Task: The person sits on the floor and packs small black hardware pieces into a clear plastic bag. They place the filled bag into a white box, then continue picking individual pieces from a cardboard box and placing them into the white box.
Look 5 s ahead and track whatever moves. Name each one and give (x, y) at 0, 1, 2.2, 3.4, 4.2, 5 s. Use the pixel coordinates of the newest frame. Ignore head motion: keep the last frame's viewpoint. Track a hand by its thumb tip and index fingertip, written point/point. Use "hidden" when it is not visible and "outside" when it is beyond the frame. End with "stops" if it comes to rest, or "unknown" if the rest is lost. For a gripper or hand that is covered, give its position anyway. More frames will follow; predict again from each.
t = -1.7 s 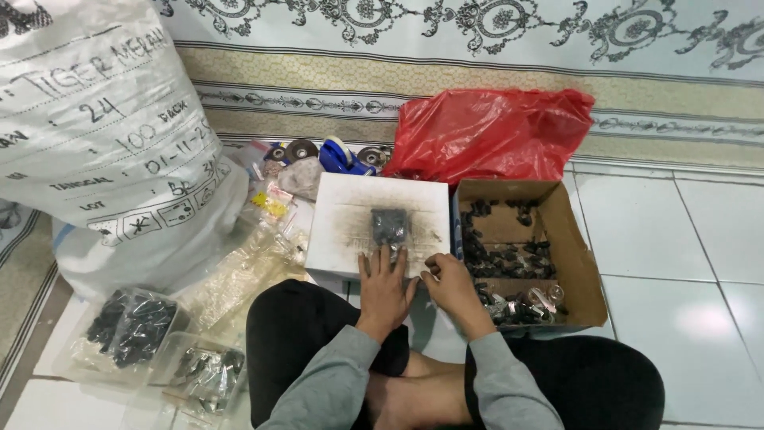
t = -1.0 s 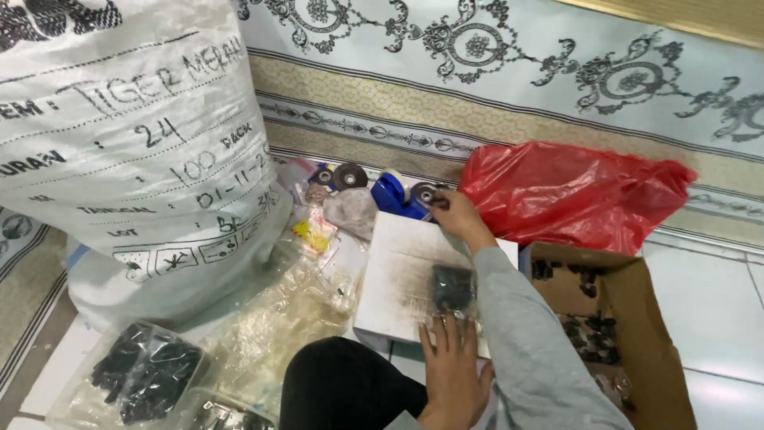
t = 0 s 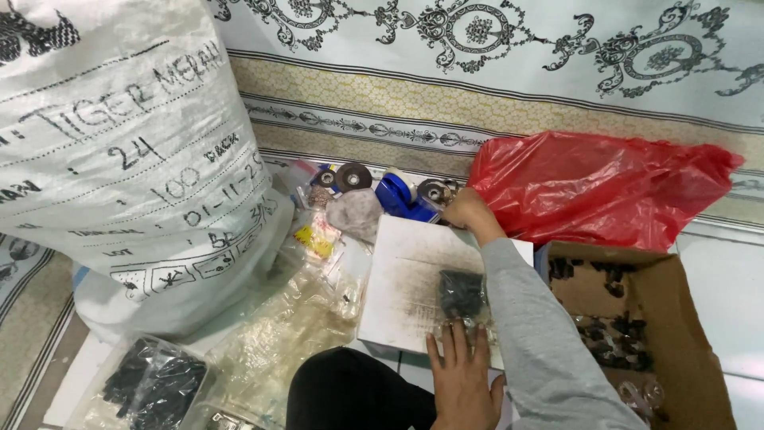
clear plastic bag of black pieces: (461, 295) (463, 296) (465, 299) (484, 361) (478, 352) (461, 322)
left hand: (507, 380)/(481, 329) (500, 379)/(477, 322) (492, 377)/(477, 331) (455, 342)/(455, 332) (442, 347)/(431, 309) (432, 331)/(428, 316)
right hand: (444, 216)/(451, 213) (493, 255)/(492, 252) (461, 325)/(502, 312) (496, 345)/(493, 333) (509, 341)/(514, 307) (472, 308)/(484, 292)

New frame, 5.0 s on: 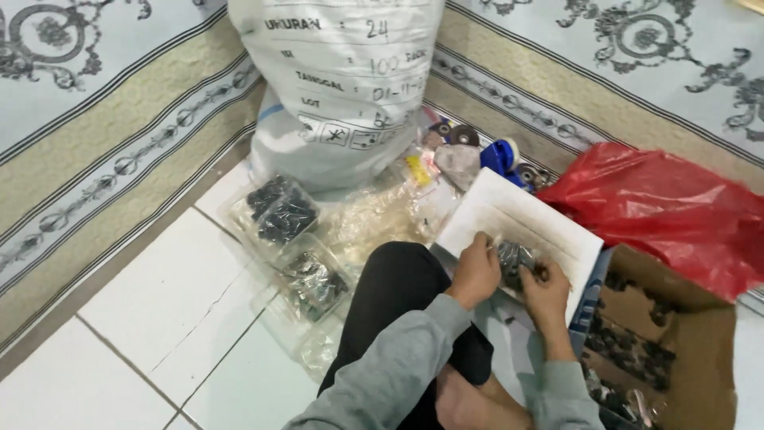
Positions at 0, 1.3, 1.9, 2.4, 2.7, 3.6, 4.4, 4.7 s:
clear plastic bag of black pieces: (516, 262) (285, 199) (282, 209) stops
left hand: (494, 252)/(492, 245) (305, 213)/(286, 188) (476, 303)/(468, 290) (573, 354)/(574, 337) (594, 355)/(585, 343) (613, 370)/(601, 360) (606, 378)/(599, 365) (622, 350)/(621, 342)
right hand: (523, 266)/(537, 260) (341, 230)/(335, 204) (689, 390)/(686, 389) (612, 361)/(615, 351) (610, 353)/(611, 346) (600, 363)/(596, 364) (599, 371)/(595, 371) (659, 368)/(648, 364)

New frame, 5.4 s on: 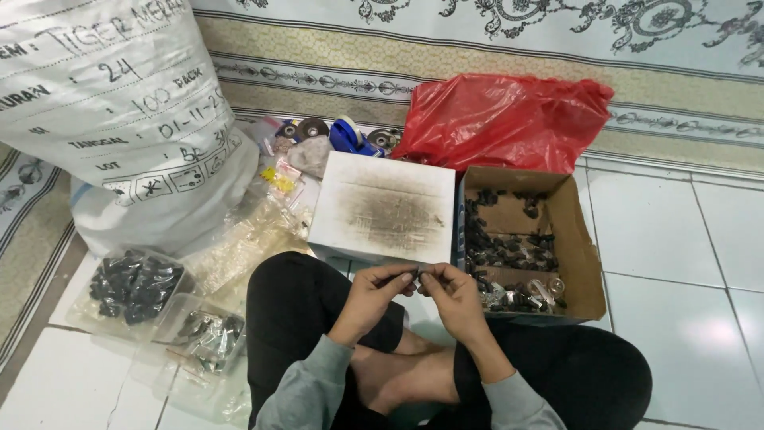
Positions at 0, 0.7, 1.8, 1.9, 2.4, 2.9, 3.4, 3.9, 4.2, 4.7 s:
small black hardware piece: (417, 276) (425, 274) (422, 264) (423, 258) (438, 186) stops
left hand: (412, 275)/(416, 264) (421, 278)/(427, 268) (421, 263)/(424, 256) (420, 256)/(423, 248) (415, 261)/(418, 254) (413, 262)/(417, 254) (422, 272)/(425, 263) (472, 302)/(478, 293) (474, 311)/(480, 304) (479, 304)/(484, 300)
right hand: (422, 276)/(418, 273) (428, 276)/(421, 276) (422, 269)/(421, 264) (427, 262)/(424, 258) (444, 187)/(441, 187) (438, 193)/(437, 183) (505, 253)/(509, 247) (480, 271)/(484, 249) (473, 251)/(461, 227) (481, 258)/(467, 247)

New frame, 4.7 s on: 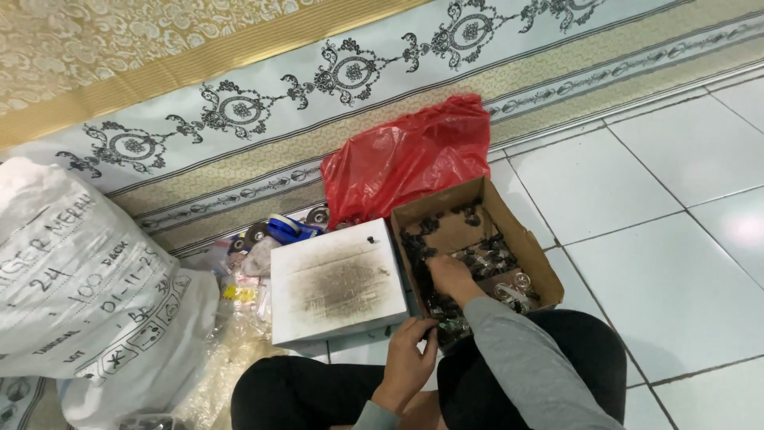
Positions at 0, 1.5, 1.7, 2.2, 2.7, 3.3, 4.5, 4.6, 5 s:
small black hardware piece: hidden hidden hidden hidden (383, 317) (381, 324) (360, 304) (356, 286) (345, 242)
left hand: (436, 331)/(441, 324) (459, 291)/(458, 291) (466, 296)/(460, 294) (444, 285)/(445, 282) (377, 321)/(379, 312) (382, 327)/(383, 318) (362, 306)/(365, 294) (351, 299)/(353, 287) (334, 291)/(337, 278)
right hand: (446, 278)/(431, 272) (454, 293)/(464, 286) (458, 294)/(468, 285) (478, 288)/(484, 295) (393, 314)/(393, 312) (391, 323)/(391, 319) (378, 301)/(381, 296) (372, 285)/(374, 279) (358, 243)/(358, 238)

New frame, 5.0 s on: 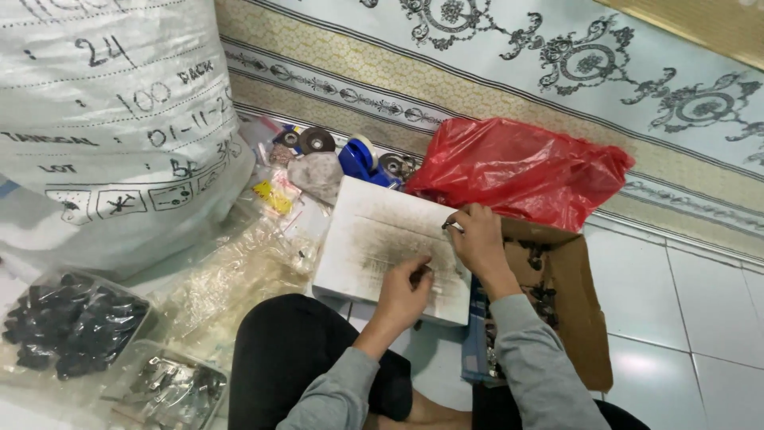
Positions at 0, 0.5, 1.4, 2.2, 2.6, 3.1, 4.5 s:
left hand: (430, 272)/(429, 258) (431, 271)/(432, 260) (454, 294)/(457, 283) (534, 317)/(535, 310) (516, 310)/(513, 299) (515, 321)/(509, 308) (531, 314)/(535, 312)
right hand: (449, 228)/(450, 223) (450, 232)/(451, 225) (543, 338)/(546, 330) (459, 314)/(466, 297) (479, 312)/(475, 309) (527, 307)/(520, 310) (545, 309)/(551, 334)

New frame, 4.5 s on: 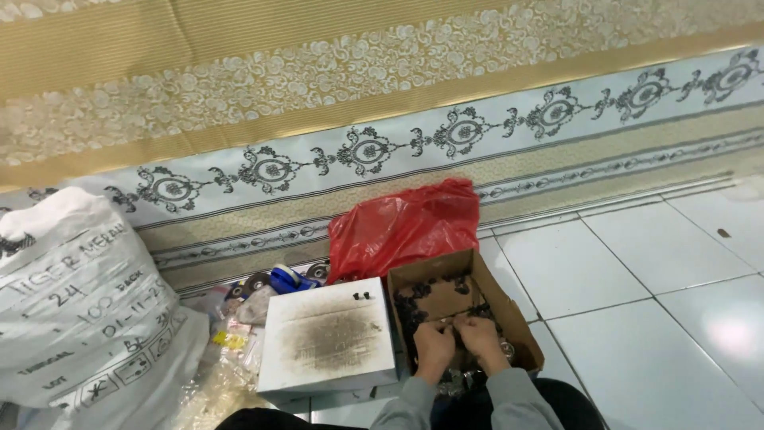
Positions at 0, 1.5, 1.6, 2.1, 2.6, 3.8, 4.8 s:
small black hardware piece: (454, 324) (336, 385) (339, 385) (341, 384) (334, 373) (349, 300) (349, 301)
left hand: (446, 327)/(454, 324) (333, 386)/(336, 376) (336, 388)/(339, 376) (338, 382)/(341, 377) (327, 375)/(333, 369) (336, 373)/(342, 367) (424, 346)/(425, 336)
right hand: (457, 317)/(467, 335) (334, 382)/(335, 383) (337, 381)/(337, 385) (343, 381)/(343, 391) (334, 379)/(337, 377) (350, 301)/(350, 292) (467, 349)/(467, 338)

